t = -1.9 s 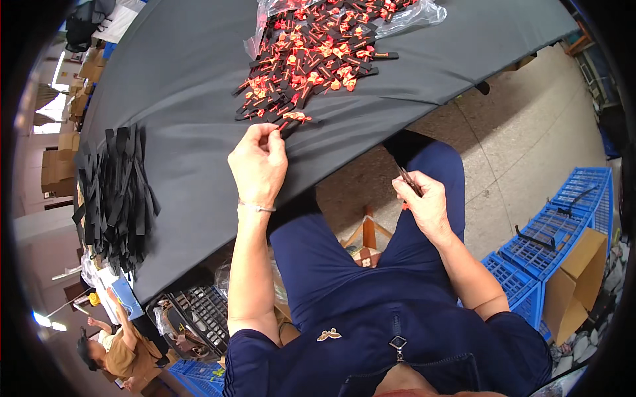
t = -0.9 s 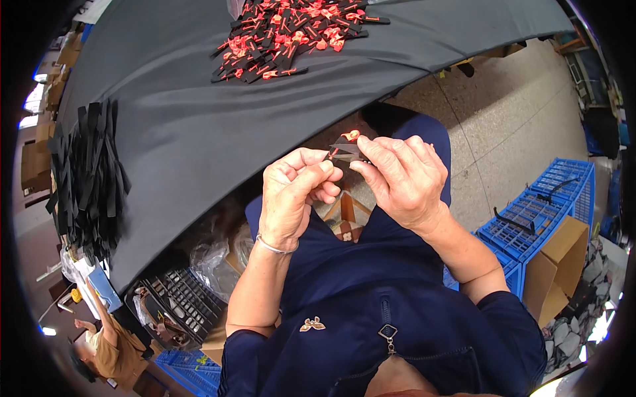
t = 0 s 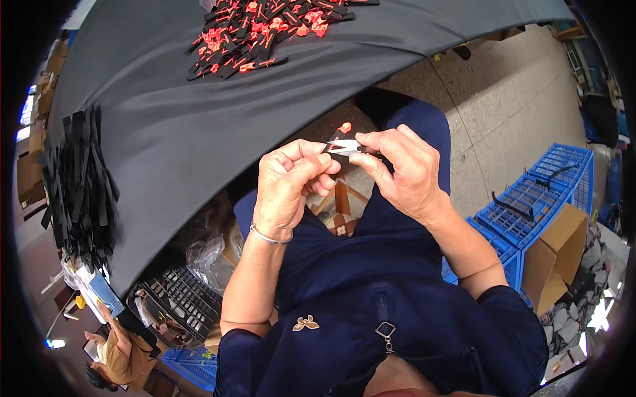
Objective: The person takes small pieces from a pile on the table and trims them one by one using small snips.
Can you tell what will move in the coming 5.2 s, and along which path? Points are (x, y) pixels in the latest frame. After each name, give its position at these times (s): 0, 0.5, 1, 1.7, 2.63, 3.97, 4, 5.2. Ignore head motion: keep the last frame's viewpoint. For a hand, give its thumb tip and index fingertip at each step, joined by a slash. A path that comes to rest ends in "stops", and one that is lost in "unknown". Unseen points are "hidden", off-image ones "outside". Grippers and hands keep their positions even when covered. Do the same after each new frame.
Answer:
small black thread snips: (355, 148) (370, 119) (363, 134) (361, 157) (370, 136) (376, 133) (377, 131) (372, 147)
black and orange zipper pull: (333, 142) (332, 140) (340, 153) (343, 138) (316, 166) hidden hidden hidden
left hand: (324, 155)/(329, 152) (325, 156)/(329, 150) (335, 168)/(334, 154) (326, 158)/(337, 153) (301, 181)/(310, 178) (244, 93)/(247, 77) (248, 84)/(251, 70) unknown
right hand: (359, 156)/(367, 137) (367, 135)/(367, 131) (347, 141)/(350, 152) (362, 164)/(371, 148) (371, 144)/(374, 135) (382, 142)/(379, 136) (384, 141)/(381, 135) (370, 160)/(387, 138)

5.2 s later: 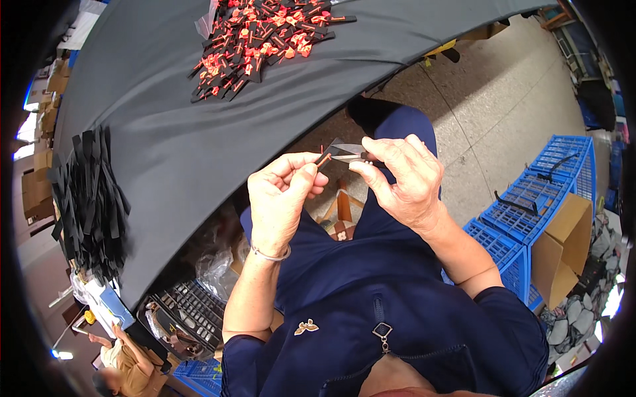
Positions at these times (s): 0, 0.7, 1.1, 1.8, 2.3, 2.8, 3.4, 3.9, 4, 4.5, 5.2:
small black thread snips: (359, 153) (360, 159) (375, 158) (372, 138) (364, 166) (350, 160) (362, 151) (347, 162) (368, 140) (375, 133) (389, 135)
black and orange zipper pull: hidden (329, 165) (339, 171) (338, 164) (339, 173) (323, 168) (334, 168) (287, 192) (238, 216) hidden hidden
right hand: (359, 165)/(371, 143) (360, 167)/(369, 147) (352, 159)/(356, 151) (353, 145)/(355, 154) (351, 161)/(354, 159) (347, 169)/(357, 156) (356, 160)/(361, 145) (342, 161)/(336, 156) (356, 153)/(349, 149) (366, 141)/(361, 142) (375, 139)/(371, 142)

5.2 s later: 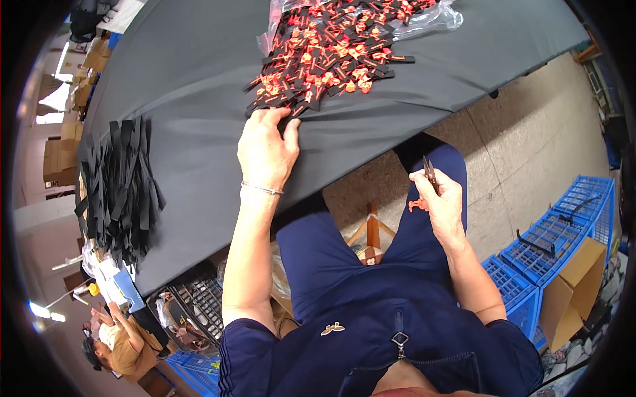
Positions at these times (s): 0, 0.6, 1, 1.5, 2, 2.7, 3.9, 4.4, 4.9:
small black thread snips: (430, 175) (409, 176) (382, 196) (383, 200) (389, 186) (393, 189) (400, 187) (394, 191) (403, 189)
black and orange zipper pull: (295, 113) (315, 147) (357, 185) (368, 188) (369, 188) (371, 185) (377, 185) (379, 190) (384, 186)
left hand: (292, 120)/(284, 112) (301, 159)/(306, 153) (340, 200)/(349, 193) (350, 205)/(358, 197) (352, 201)/(361, 195) (353, 192)/(361, 192) (361, 189)/(367, 191) (368, 192)/(374, 194) (370, 198)/(372, 197)
right hand: (417, 177)/(413, 180) (393, 178)/(396, 158) (383, 202)/(393, 182) (386, 206)/(395, 191) (388, 194)/(400, 179) (390, 197)/(401, 179) (398, 194)/(411, 177) (390, 198)/(398, 180) (405, 184)/(407, 172)

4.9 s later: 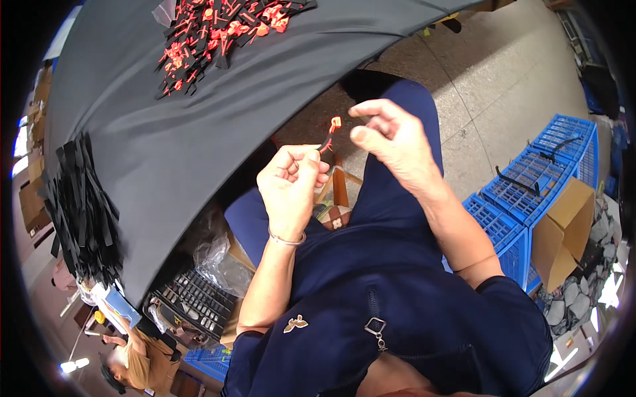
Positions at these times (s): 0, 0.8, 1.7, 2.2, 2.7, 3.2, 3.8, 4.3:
small black thread snips: (351, 138) (370, 130) (348, 150) (365, 119) (362, 131) (368, 161) (393, 143) (343, 151)
black and orange zipper pull: (330, 138) (324, 144) (331, 146) (332, 149) (338, 167) (330, 151) (308, 148) (316, 145)
left hand: (314, 155)/(317, 153) (310, 164)/(320, 159) (319, 156)/(323, 153) (317, 158)/(323, 158) (333, 179)/(329, 167) (317, 165)/(326, 165) (305, 159)/(309, 157) (303, 159)/(312, 151)
right hand: (353, 132)/(354, 116) (357, 146)/(362, 125) (349, 156)/(359, 141) (362, 132)/(359, 125) (343, 147)/(346, 152) (348, 162)/(348, 143) (362, 156)/(356, 158) (340, 160)/(349, 141)

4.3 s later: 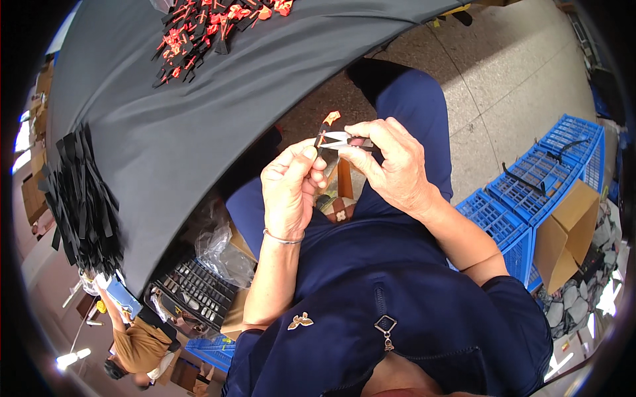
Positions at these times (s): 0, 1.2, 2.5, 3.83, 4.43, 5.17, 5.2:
small black thread snips: (350, 142) (371, 127) (367, 119) (366, 119) (353, 122) (347, 155) (347, 155)
black and orange zipper pull: (322, 135) hidden (237, 216) hidden hidden hidden hidden
black and orange zipper pull: hidden hidden hidden (231, 40) (291, 120) (317, 146) (318, 146)
right hand: (347, 151)/(357, 132) (360, 133)/(365, 126) (367, 128)/(363, 118) (362, 124)/(360, 115) (320, 132)/(327, 102) (347, 162)/(358, 151) (347, 163)/(359, 152)

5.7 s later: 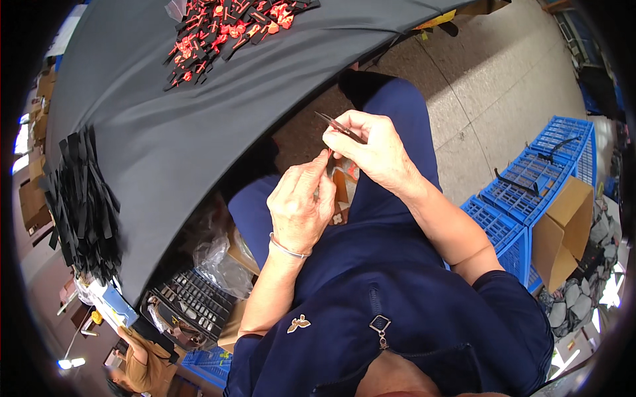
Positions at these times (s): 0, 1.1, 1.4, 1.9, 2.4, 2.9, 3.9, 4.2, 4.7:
small black thread snips: (343, 130) (344, 167) (366, 146) (352, 145) (351, 147) (356, 154) (374, 129) (348, 140) (325, 164)
black and orange zipper pull: (329, 154) (329, 143) (320, 137) (330, 139) (331, 140) (333, 146) (338, 145) (338, 165) (313, 179)
left hand: (322, 171)/(324, 152) (322, 157)/(326, 150) (311, 154)/(318, 146) (322, 154)/(328, 146) (326, 154)/(330, 148) (329, 159)/(331, 154) (333, 158)/(335, 153) (333, 176)/(335, 165) (314, 188)/(317, 184)
right hand: (328, 140)/(330, 139) (338, 166)/(335, 157) (353, 159)/(363, 128) (352, 149)/(359, 137) (352, 153)/(358, 142) (354, 158)/(363, 147) (367, 131)/(370, 131) (335, 150)/(338, 154) (311, 176)/(316, 172)

